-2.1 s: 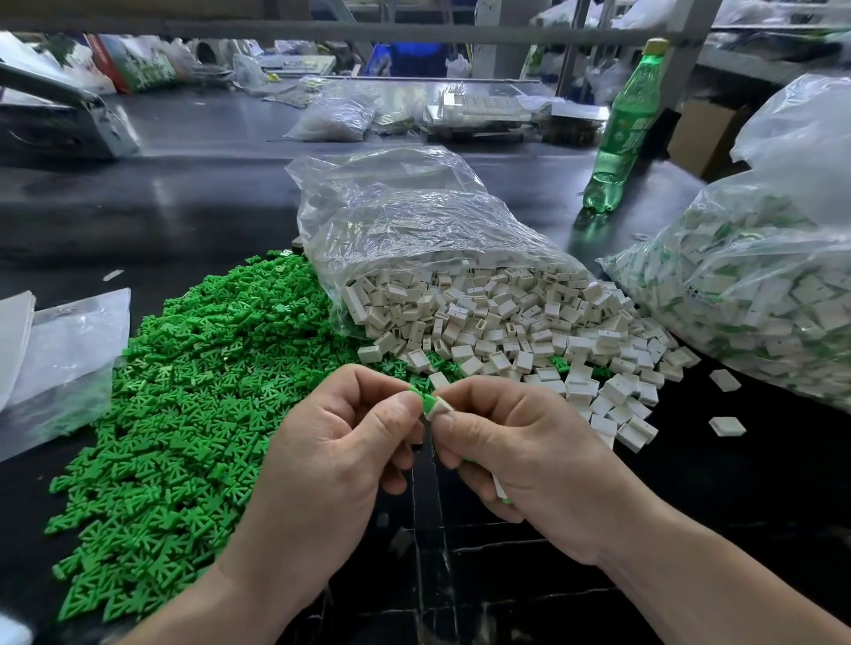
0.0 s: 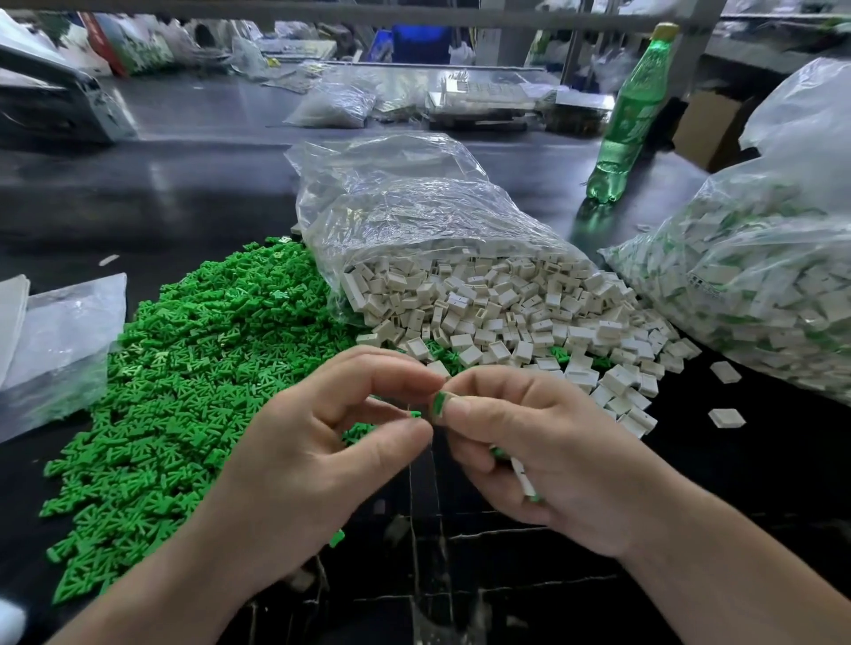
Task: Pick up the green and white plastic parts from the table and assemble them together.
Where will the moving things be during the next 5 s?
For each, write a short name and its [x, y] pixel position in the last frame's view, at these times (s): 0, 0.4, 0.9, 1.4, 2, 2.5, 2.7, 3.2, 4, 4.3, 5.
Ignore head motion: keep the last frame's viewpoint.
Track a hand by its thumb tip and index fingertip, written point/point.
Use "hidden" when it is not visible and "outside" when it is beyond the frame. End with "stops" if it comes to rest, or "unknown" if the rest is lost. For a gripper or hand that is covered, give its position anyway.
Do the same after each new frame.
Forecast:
bunch of green-and-white plastic parts: [521, 476] [533, 480] [598, 367] hidden hidden [544, 430] [517, 427] [497, 450] [494, 472] [496, 471] [488, 474]
green plastic clip: [437, 404] [511, 372] [589, 338] hidden hidden hidden hidden hidden hidden hidden hidden
white plastic housing: [448, 400] [447, 421] [590, 345] hidden hidden hidden hidden hidden hidden hidden hidden
green plastic clip: hidden hidden hidden [418, 431] [422, 439] [409, 383] [423, 380] [425, 377] hidden hidden hidden
white plastic housing: hidden hidden [522, 395] [522, 395] [515, 398] [478, 374] [459, 379] [440, 374] [425, 398] [432, 389] hidden
left hand: [429, 423]/[447, 380] [443, 432]/[441, 407] [426, 445]/[434, 394] [410, 442]/[408, 433] [422, 448]/[414, 443] [420, 400]/[404, 391] [415, 389]/[418, 366] [414, 385]/[421, 383] [428, 391]/[456, 378] [434, 391]/[457, 366] [434, 390]/[449, 367]
right hand: [447, 401]/[449, 425] [446, 427]/[446, 445] [551, 314]/[550, 324] [515, 385]/[522, 382] [503, 389]/[515, 383] [479, 369]/[488, 395] [462, 378]/[462, 394] [446, 379]/[432, 405] [431, 385]/[398, 409] [429, 369]/[404, 411] [424, 369]/[397, 411]

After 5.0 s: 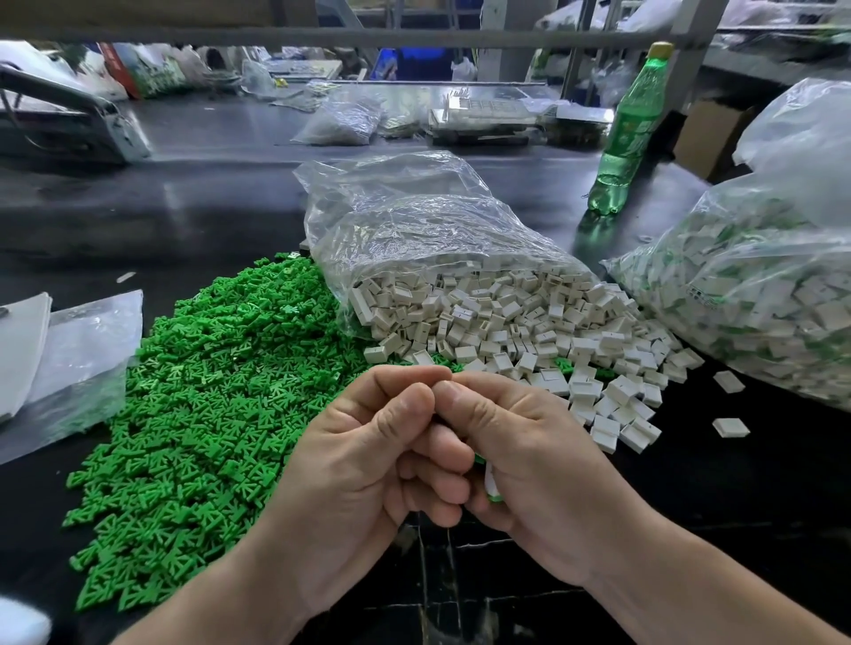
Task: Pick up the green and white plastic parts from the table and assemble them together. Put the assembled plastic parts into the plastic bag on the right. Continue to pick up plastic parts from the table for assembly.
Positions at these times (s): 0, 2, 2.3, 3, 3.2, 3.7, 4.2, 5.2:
heap of white plastic housings: [614, 388] [614, 388] [614, 388] [591, 403] [583, 402] [544, 445] [507, 462] [445, 468]
left hand: [439, 402]/[454, 379] [444, 438]/[443, 423] [449, 446]/[450, 434] [460, 455]/[456, 442] [461, 460]/[458, 448] [509, 522]/[506, 400] [503, 489]/[503, 394] [370, 408]/[370, 405]

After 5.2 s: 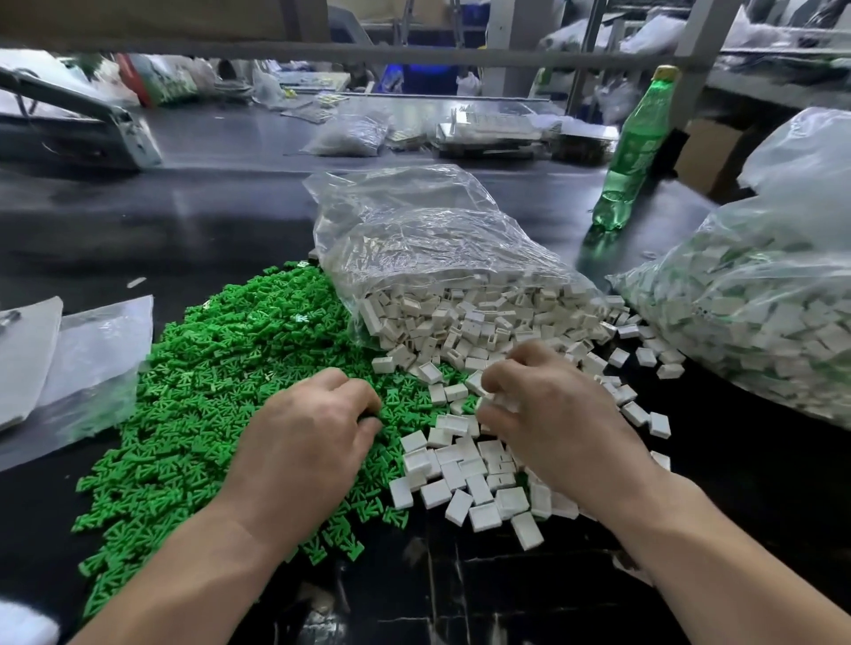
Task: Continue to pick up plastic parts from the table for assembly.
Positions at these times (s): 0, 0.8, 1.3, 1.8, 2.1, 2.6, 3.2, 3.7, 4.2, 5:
green plastic clip: hidden [425, 389] [440, 392] [434, 402] [438, 399] [435, 428] hidden hidden [479, 405] [485, 443]
white plastic housing: [479, 384] [458, 384] [454, 424] [450, 402] [451, 401] hidden hidden hidden [492, 410] [496, 442]
left hand: [381, 418]/[381, 416] [434, 400]/[427, 378] [436, 409]/[436, 382] [427, 406]/[433, 388] [435, 412]/[437, 396] [441, 401]/[468, 410] [441, 420]/[464, 411] [441, 416]/[458, 403] [402, 390]/[402, 388] [450, 440]/[446, 417]
right hand: [477, 399]/[478, 387] [465, 392]/[448, 378] [434, 429]/[444, 435] [442, 419]/[426, 409] [443, 412]/[426, 411] [437, 431]/[428, 454] [431, 431]/[434, 457] [433, 421]/[445, 462] [486, 406]/[473, 392] [439, 414]/[434, 430]

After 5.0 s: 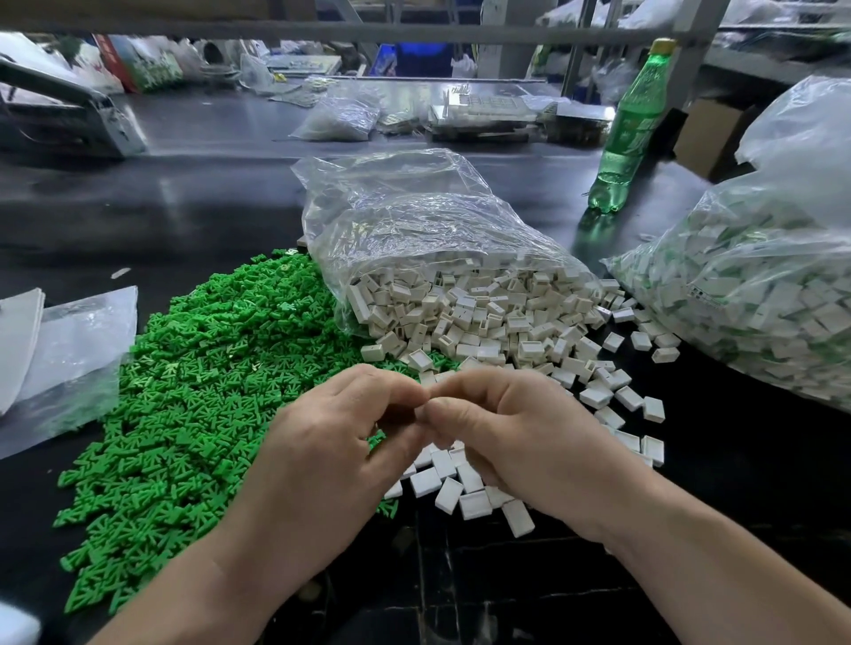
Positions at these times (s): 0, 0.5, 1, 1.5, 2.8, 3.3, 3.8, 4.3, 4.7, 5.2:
green plastic clip: [470, 430] [474, 455] hidden hidden hidden hidden hidden hidden hidden [458, 420]
white plastic housing: [481, 429] [484, 450] [498, 426] hidden hidden hidden hidden hidden hidden [471, 421]
green plastic clip: hidden hidden hidden hidden [414, 394] [413, 401] [416, 395] [433, 392] [446, 390] [462, 387]
white plastic housing: hidden [435, 412] [443, 388] [429, 399] [425, 394] [422, 400] [423, 394] [441, 393] [456, 392] [474, 391]
left hand: [436, 428]/[432, 404] [428, 408]/[428, 401] [383, 417]/[375, 415] [407, 411]/[418, 379] [414, 380]/[430, 377] [415, 400]/[441, 382] [418, 392]/[440, 371] [418, 395]/[438, 376] [425, 408]/[431, 389] [380, 377]/[389, 323]
right hand: [425, 401]/[420, 418] [438, 399]/[428, 427] [443, 389]/[437, 393] [432, 398]/[423, 406] [431, 387]/[419, 413] [427, 397]/[418, 430] [428, 385]/[410, 415] [425, 385]/[406, 415] [416, 386]/[400, 418] [469, 380]/[454, 375]

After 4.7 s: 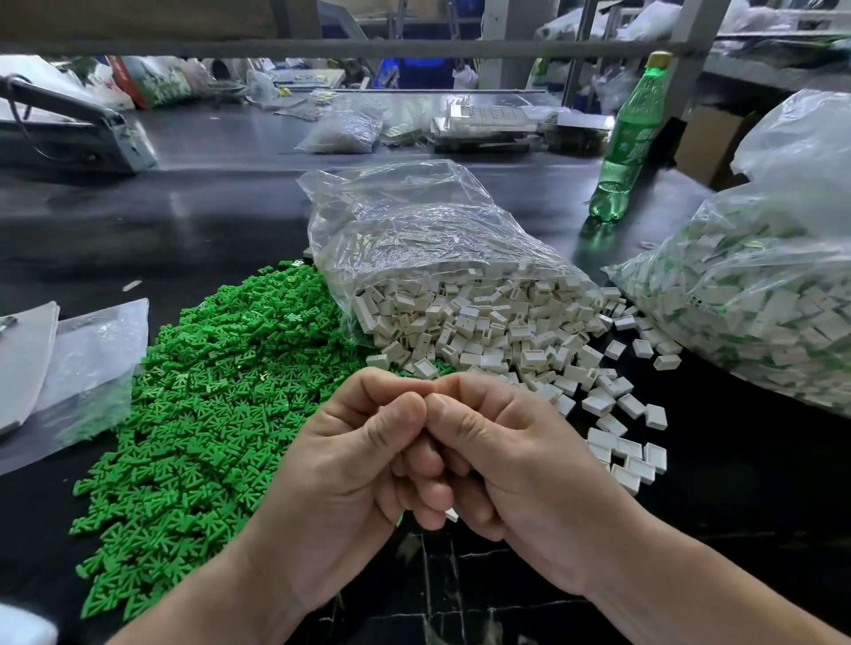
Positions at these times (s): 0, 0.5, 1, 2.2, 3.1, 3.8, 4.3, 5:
green plastic clip: hidden [461, 428] hidden [494, 425] [481, 442] [477, 440] [473, 446] [482, 454]
white plastic housing: hidden [474, 430] [492, 431] [504, 426] [493, 439] [489, 437] [484, 445] [482, 443]
green plastic clip: [449, 399] [465, 396] hidden [482, 407] hidden hidden hidden hidden
white plastic housing: [459, 401] [476, 400] hidden [497, 405] hidden hidden hidden hidden
green plastic clip: hidden hidden hidden hidden [374, 408] [401, 404] [424, 400] [427, 409]
white plastic housing: hidden hidden hidden [466, 386] [448, 401] [445, 395] [439, 399] [438, 393]
left hand: [429, 417]/[435, 398] [385, 386]/[394, 334] [385, 400]/[390, 384] [389, 427]/[378, 413] [367, 393]/[378, 373] [408, 401]/[409, 375] [417, 411]/[429, 389] [425, 413]/[429, 397]
right hand: [421, 395]/[405, 427] [471, 389]/[457, 385] [444, 390]/[448, 395] [454, 387]/[462, 391] [437, 402]/[447, 405] [441, 394]/[444, 402] [436, 398]/[426, 413] [436, 395]/[426, 408]

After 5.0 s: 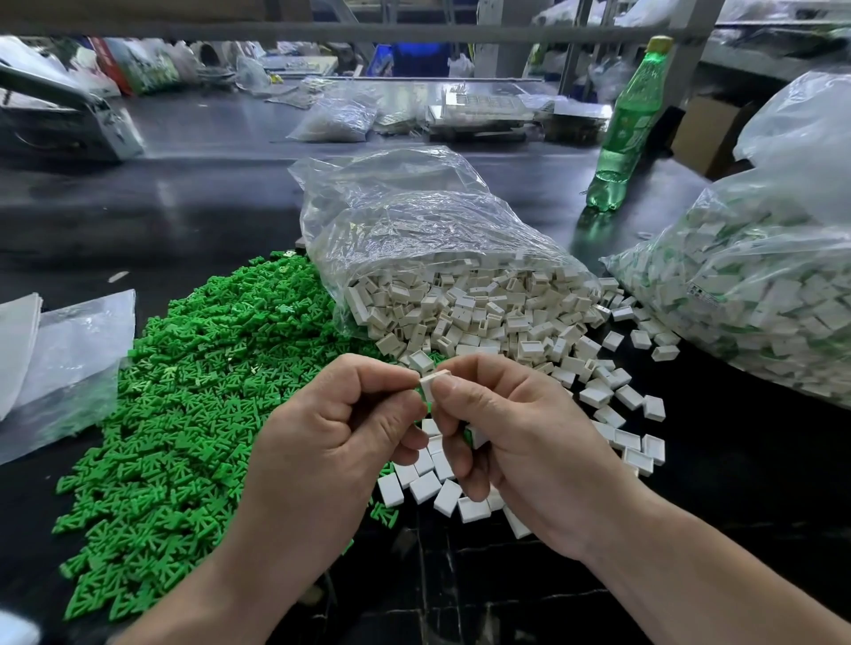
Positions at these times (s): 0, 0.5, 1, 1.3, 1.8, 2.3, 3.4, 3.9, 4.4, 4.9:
green plastic clip: [422, 402] [424, 409] [413, 412] [412, 400] [411, 393] [405, 403] hidden [406, 393] [455, 386] hidden
white plastic housing: [433, 386] [433, 407] [420, 412] [417, 400] [416, 393] hidden hidden [414, 393] [473, 388] hidden
left hand: [420, 406]/[425, 389] [431, 401]/[463, 379] [422, 405]/[449, 386] [416, 401]/[445, 372] [412, 390]/[446, 362] [403, 383]/[449, 372] [417, 405]/[435, 381] [408, 390]/[437, 364] [393, 395]/[392, 396] [384, 416]/[371, 382]
right hand: [432, 387]/[422, 401] [435, 412]/[423, 435] [423, 410]/[395, 420] [421, 397]/[403, 414] [421, 387]/[399, 406] [418, 390]/[400, 413] [415, 386]/[396, 425] [413, 369]/[409, 421] [460, 381]/[472, 401] [443, 390]/[434, 389]

